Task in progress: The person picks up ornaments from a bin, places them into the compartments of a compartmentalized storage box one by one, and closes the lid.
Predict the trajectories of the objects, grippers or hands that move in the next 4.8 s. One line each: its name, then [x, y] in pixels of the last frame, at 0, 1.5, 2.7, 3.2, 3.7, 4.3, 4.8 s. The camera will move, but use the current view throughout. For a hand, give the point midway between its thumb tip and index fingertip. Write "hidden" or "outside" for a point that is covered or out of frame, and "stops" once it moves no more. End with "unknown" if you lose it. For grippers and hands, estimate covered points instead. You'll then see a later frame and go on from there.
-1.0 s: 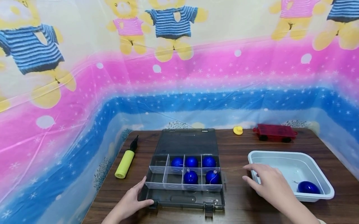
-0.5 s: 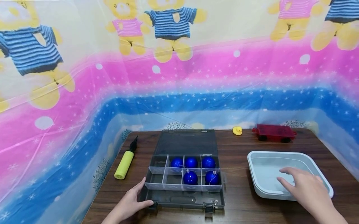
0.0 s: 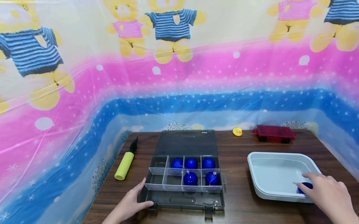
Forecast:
shiny blue ball ornament: [305, 187] hidden [282, 171] [265, 168] [244, 164] [224, 162] [206, 159]

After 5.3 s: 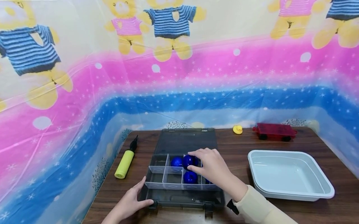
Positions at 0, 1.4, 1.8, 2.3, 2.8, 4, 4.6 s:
shiny blue ball ornament: [190, 162] [165, 157] [163, 159] [160, 157] [159, 161] stops
right hand: [184, 158] [160, 153] [158, 155] [156, 154] [160, 154] [192, 156] [210, 147]

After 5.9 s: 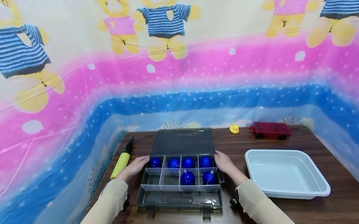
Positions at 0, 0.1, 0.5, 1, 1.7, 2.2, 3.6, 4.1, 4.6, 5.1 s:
translucent gray storage box lid: [183, 142] [183, 142] [183, 141] [183, 136] [181, 133] [180, 134] [178, 150] [178, 163] [179, 172] [181, 177]
left hand: [148, 155] [148, 155] [148, 155] [148, 153] [148, 151] [147, 152] [132, 153] [132, 166] [135, 181] [143, 194]
right hand: [210, 150] [210, 150] [210, 149] [210, 148] [210, 149] [209, 143] [212, 151] [214, 165] [215, 179] [212, 189]

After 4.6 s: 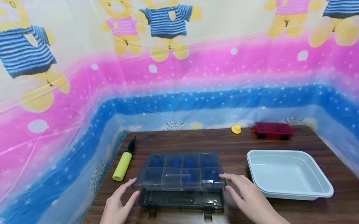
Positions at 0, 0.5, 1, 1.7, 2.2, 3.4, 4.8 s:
left hand: [137, 180] [145, 193] [147, 193] [150, 195] [149, 197] [150, 199] [151, 196]
right hand: [216, 178] [213, 189] [208, 190] [209, 191] [208, 193] [210, 190] [205, 196]

